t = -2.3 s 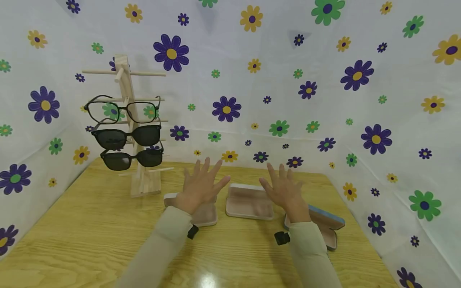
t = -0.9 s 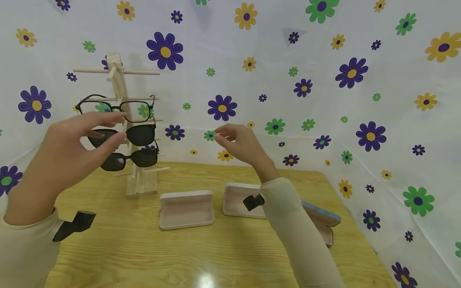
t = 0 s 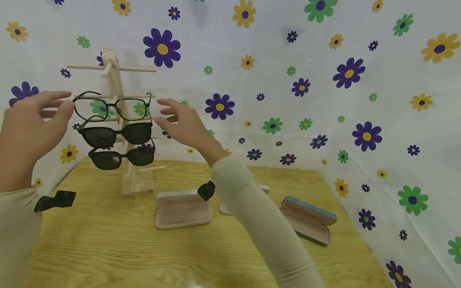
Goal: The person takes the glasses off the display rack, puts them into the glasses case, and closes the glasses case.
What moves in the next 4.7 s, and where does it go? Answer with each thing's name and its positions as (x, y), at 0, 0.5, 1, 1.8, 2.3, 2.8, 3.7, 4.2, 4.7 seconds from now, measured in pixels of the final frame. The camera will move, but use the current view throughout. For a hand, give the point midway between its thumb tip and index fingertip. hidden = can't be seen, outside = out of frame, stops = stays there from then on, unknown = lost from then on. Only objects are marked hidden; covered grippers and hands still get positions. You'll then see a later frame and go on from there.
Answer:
black-framed clear eyeglasses: (112, 107) (113, 106) (116, 102) (146, 114) (167, 125) (182, 139) (205, 163) (212, 172) (215, 180)
left hand: (74, 97) (79, 100) (78, 94) (108, 106) (135, 120) (155, 136) (182, 161) (190, 170) (193, 178)
right hand: (160, 111) (149, 109) (155, 105) (186, 115) (202, 126) (215, 137) (233, 155) (237, 164) (240, 169)

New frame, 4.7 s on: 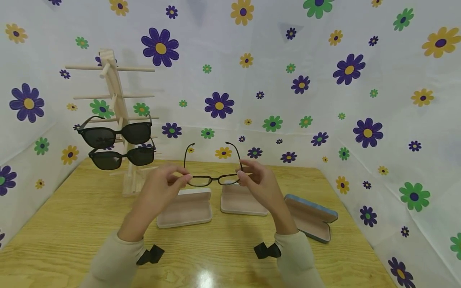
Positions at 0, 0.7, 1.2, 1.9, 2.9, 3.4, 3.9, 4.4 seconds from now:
black-framed clear eyeglasses: (215, 179) (217, 186) (217, 189) (219, 192) stops
right hand: (239, 167) (242, 172) (241, 175) (243, 178) (240, 180) (238, 185) stops

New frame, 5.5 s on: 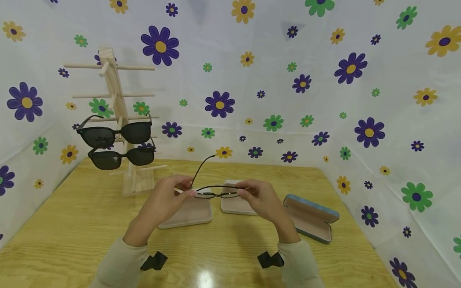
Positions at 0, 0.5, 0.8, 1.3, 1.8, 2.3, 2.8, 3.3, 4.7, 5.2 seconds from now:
black-framed clear eyeglasses: (218, 194) (217, 195) (217, 195) (217, 195) (217, 196) (216, 197) (216, 197) (212, 195) (194, 204) (189, 206)
left hand: (197, 184) (199, 186) (199, 188) (200, 190) (200, 192) (200, 193) (200, 192) (195, 189) (178, 202) (174, 205)
right hand: (238, 188) (238, 188) (238, 188) (238, 187) (237, 188) (236, 189) (236, 188) (235, 188) (217, 198) (213, 200)

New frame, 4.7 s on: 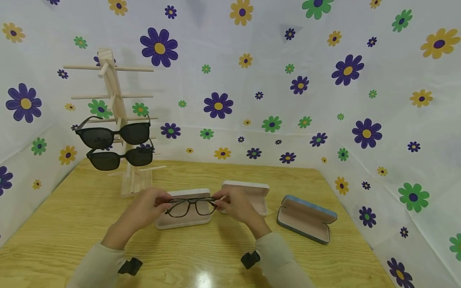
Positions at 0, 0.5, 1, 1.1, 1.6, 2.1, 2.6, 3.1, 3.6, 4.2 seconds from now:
black-framed clear eyeglasses: (192, 205) (188, 207) (185, 209) (185, 209) stops
left hand: (176, 202) (172, 205) (171, 207) (170, 207) (168, 209) (167, 209) (166, 209) (166, 210) (159, 197) (168, 190)
right hand: (215, 199) (212, 200) (208, 202) (208, 203) (206, 204) (207, 205) (207, 205) (208, 206) (212, 199) (207, 190)

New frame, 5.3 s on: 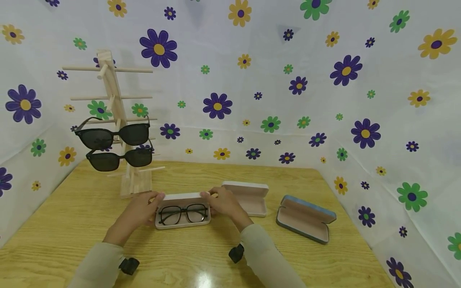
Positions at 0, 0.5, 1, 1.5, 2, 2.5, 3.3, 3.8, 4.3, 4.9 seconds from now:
left hand: (168, 194) (168, 195) (168, 195) (169, 196) (169, 202) (169, 205) (168, 209) (167, 213) (166, 211) (161, 209)
right hand: (206, 192) (205, 194) (205, 194) (205, 196) (206, 200) (207, 202) (207, 206) (208, 206) (207, 204) (208, 202)

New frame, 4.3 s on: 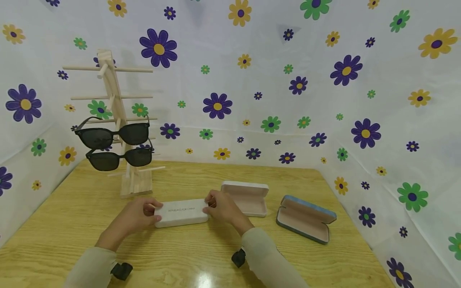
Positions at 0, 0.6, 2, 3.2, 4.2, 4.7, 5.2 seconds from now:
black sunglasses: (115, 135) (115, 135) (115, 135) (120, 133) (156, 167) (179, 182) (194, 193)
left hand: (165, 211) (161, 208) (79, 137) (88, 123) (127, 157) (155, 172) (173, 186)
right hand: (206, 204) (207, 202) (167, 146) (158, 129) (191, 160) (210, 175) (221, 185)

